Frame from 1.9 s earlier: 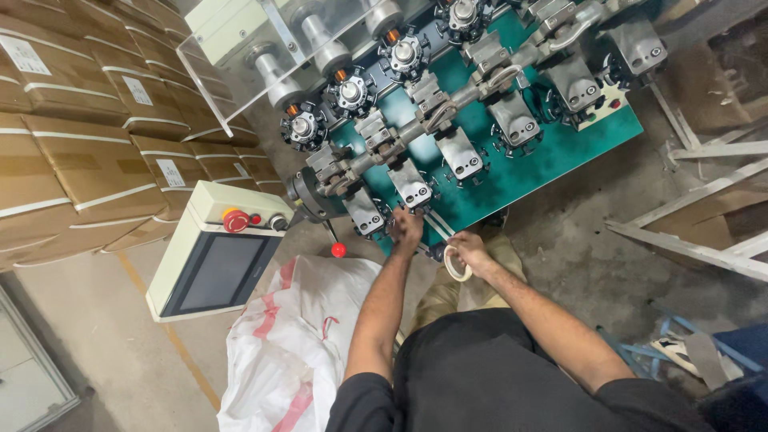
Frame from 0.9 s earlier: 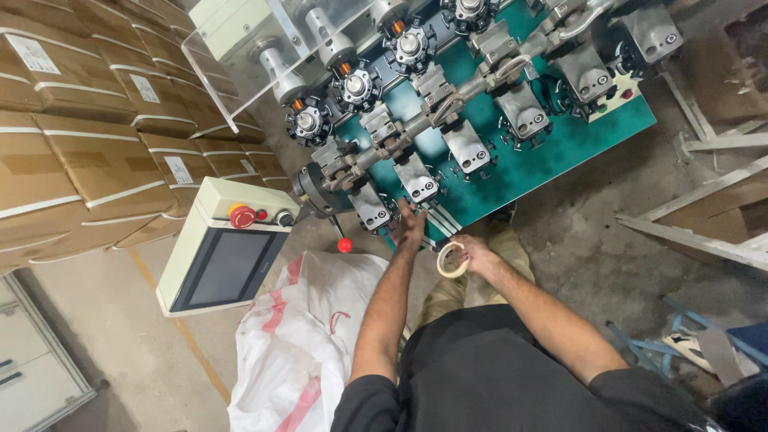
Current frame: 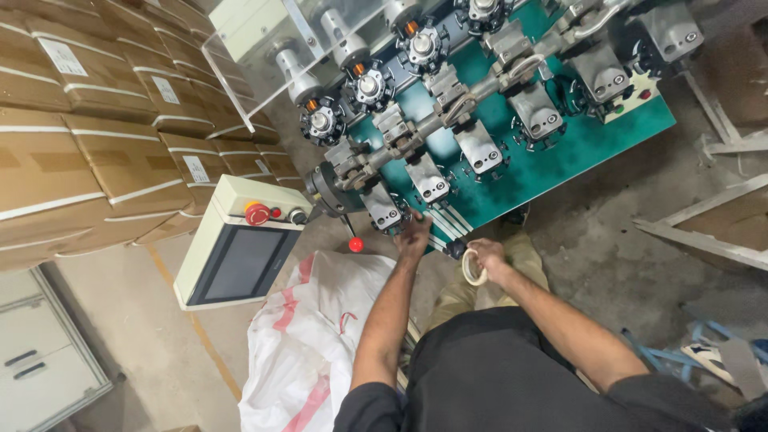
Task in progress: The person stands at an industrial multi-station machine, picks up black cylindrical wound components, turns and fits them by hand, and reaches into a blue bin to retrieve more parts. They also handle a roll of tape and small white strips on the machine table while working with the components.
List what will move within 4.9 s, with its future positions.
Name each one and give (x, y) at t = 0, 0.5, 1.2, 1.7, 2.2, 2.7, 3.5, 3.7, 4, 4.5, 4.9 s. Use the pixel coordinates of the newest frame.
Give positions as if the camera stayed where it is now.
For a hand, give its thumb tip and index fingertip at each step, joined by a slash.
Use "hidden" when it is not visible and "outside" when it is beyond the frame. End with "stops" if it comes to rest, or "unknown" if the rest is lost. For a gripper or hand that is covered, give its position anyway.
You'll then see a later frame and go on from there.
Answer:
roll of masking tape: (474, 268) (467, 267) (470, 269) (473, 270) (487, 167) stops
short lever with red knob: (355, 245) (355, 245) (355, 245) (355, 245) (355, 245) (349, 217) (353, 236) stops
left hand: (441, 218)/(425, 216) (432, 214)/(425, 213) (458, 249)/(453, 251) (418, 216)/(411, 216) (329, 228)/(349, 220) (329, 212)/(333, 214) (334, 239)/(346, 220) (448, 205)/(422, 203) (500, 238)/(468, 218) (454, 200)/(423, 192) (490, 236)/(471, 213)
right hand: (462, 233)/(457, 234) (444, 240)/(446, 245) (450, 251)/(448, 237) (457, 238)/(454, 236) (541, 153)/(542, 132) outside (671, 5)/outside (627, 99)/(633, 48) (615, 102)/(634, 91) (606, 107)/(618, 78) (551, 112)/(560, 100)

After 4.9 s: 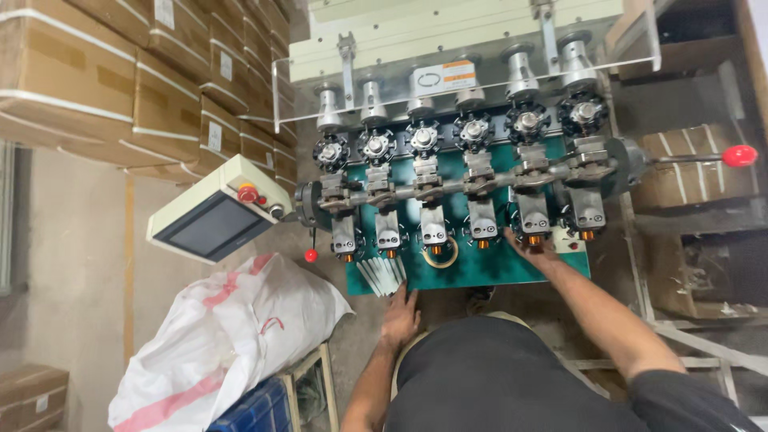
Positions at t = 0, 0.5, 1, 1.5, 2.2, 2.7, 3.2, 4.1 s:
black-handled scissors: (516, 228) (511, 237) (608, 278) (627, 157) (633, 156) (572, 161) (582, 174) (509, 176)
left hand: (421, 307)/(414, 282) (426, 306)/(425, 290) (489, 288)/(494, 279) (597, 119)/(578, 127) (557, 140)/(557, 135) (515, 139)/(504, 141) (492, 139)/(492, 136) (450, 133)/(448, 132)
right hand: (503, 233)/(514, 228) (495, 249)/(501, 256) (614, 311)/(604, 286) (643, 177)/(665, 164) (662, 167)/(666, 160) (598, 172)/(602, 159) (602, 182)/(602, 174) (528, 187)/(534, 177)

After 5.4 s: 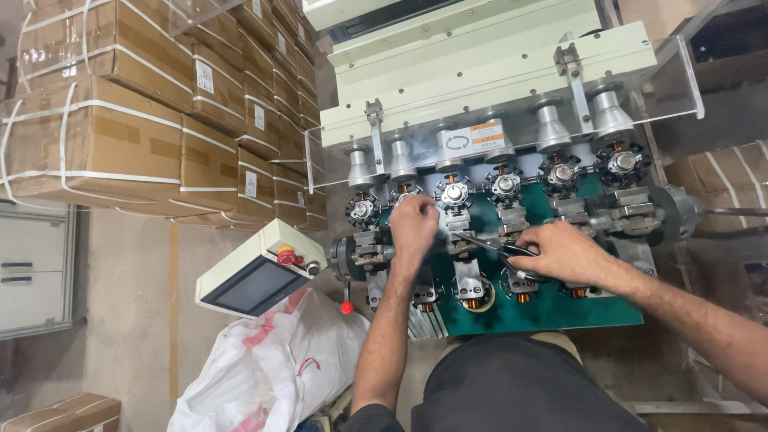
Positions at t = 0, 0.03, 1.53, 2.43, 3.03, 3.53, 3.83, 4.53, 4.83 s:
black-handled scissors: (502, 247) (501, 248) (504, 239) (444, 253) (377, 244) (373, 278) (398, 290) (555, 289) (548, 295)
left hand: (433, 206)/(433, 201) (435, 210)/(437, 204) (413, 209)/(406, 205) (400, 224)/(405, 215) (358, 218)/(355, 216) (348, 205)/(349, 202) (353, 225)/(359, 219) (364, 269)/(363, 260) (360, 290)/(359, 279)
right hand: (513, 263)/(522, 248) (515, 263)/(523, 247) (512, 251)/(521, 232) (470, 262)/(482, 249) (395, 253)/(408, 235) (401, 284)/(413, 266) (426, 295)/(436, 278) (544, 302)/(557, 297) (504, 313)/(505, 303)

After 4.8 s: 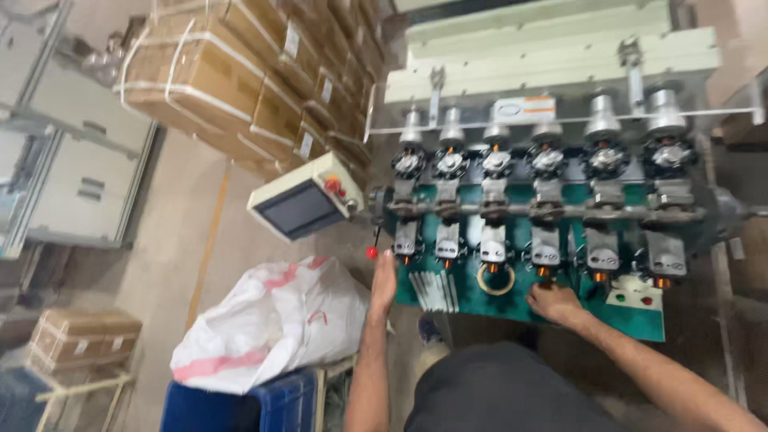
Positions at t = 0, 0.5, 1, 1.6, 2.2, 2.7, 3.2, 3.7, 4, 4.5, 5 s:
black stator with copper winding: (406, 253) (406, 259) (439, 300) (445, 293) (455, 285) (409, 328) (414, 311) (428, 299) (443, 327) (447, 300) (451, 277)
black stator with copper winding: (448, 254) (448, 254) (448, 254) (448, 254) (448, 254) (448, 254) (448, 254) (448, 254) (448, 254) (446, 264) (449, 298)
white tape strip: hidden hidden hidden hidden hidden (455, 298) (436, 307) (443, 296) hidden hidden hidden
left hand: (388, 244)/(388, 239) (398, 229)/(416, 239) (442, 302)/(442, 289) (457, 285)/(454, 273) (458, 278)/(461, 273) (416, 322)/(420, 322) (427, 317)/(419, 296) (443, 311)/(438, 281) (449, 318)/(460, 308) (436, 239)/(453, 239) (459, 304)/(455, 286)
right hand: (522, 301)/(524, 292) (422, 238)/(407, 248) (454, 284)/(448, 297) (478, 291)/(472, 282) (478, 305)/(479, 302) (451, 301)/(452, 306) (451, 318)/(462, 328) (455, 310)/(455, 292) (451, 318)/(458, 312) (473, 248)/(452, 257) (452, 272)/(457, 278)

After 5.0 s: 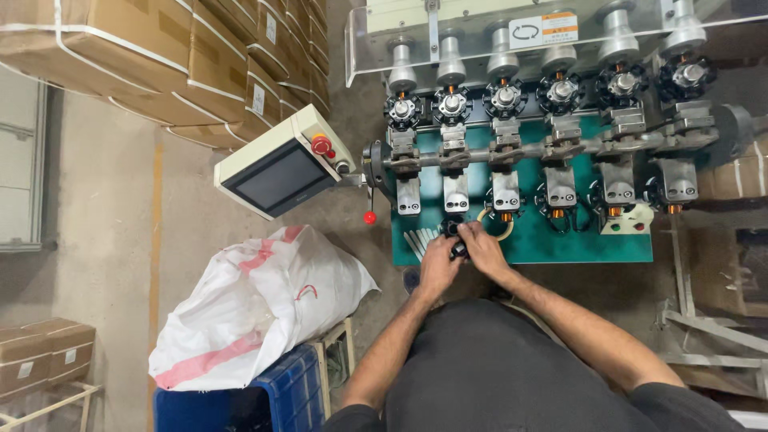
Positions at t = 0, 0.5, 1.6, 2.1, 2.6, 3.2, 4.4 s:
black stator with copper winding: (458, 248) (460, 249) (401, 281) (418, 261) (457, 265) (459, 228) hidden
black stator with copper winding: (505, 206) (505, 206) (505, 206) (505, 206) (505, 206) (505, 206) (460, 236)
white tape strip: hidden hidden (443, 247) (440, 258) (467, 259) hidden hidden
left hand: (463, 252)/(457, 235) (458, 238)/(457, 230) (406, 273)/(404, 267) (432, 265)/(422, 248) (461, 279)/(459, 238) (455, 218)/(449, 212) (461, 229)/(457, 226)
right hand: (456, 222)/(460, 227) (472, 233)/(465, 224) (440, 250)/(443, 256) (459, 265)/(468, 270) (481, 279)/(479, 257) (466, 221)/(468, 217) (488, 240)/(486, 236)

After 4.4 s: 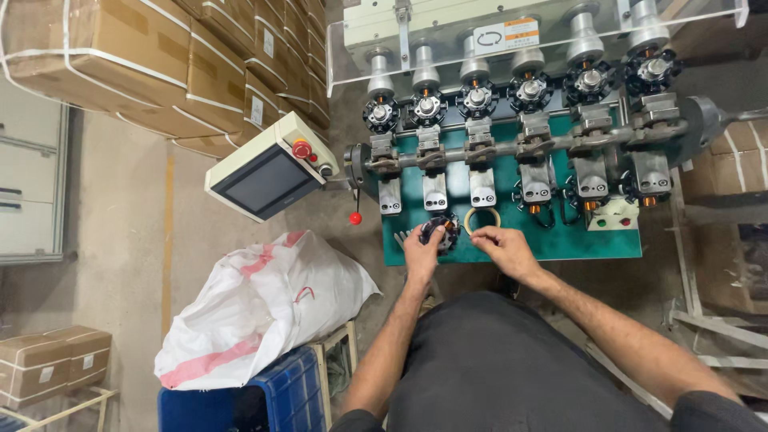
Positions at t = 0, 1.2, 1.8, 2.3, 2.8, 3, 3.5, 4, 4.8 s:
black stator with copper winding: (440, 234) (383, 268) (393, 269) (411, 257) (435, 267) (445, 223) (456, 242) outside hidden
white tape strip: hidden (430, 252) (411, 260) (428, 252) hidden hidden hidden hidden hidden
left hand: (445, 229)/(442, 225) (389, 259)/(388, 258) (408, 276)/(394, 256) (425, 267)/(423, 245) (447, 262)/(445, 251) (447, 219)/(440, 209) (462, 257)/(459, 254) (510, 258)/(512, 258) (497, 234)/(494, 232)
right hand: (469, 238)/(469, 234) (429, 258)/(430, 265) (429, 266)/(440, 273) (439, 262)/(439, 248) (446, 262)/(447, 263) (451, 223)/(456, 221) (453, 232)/(455, 245) outside (638, 319)/(630, 310)

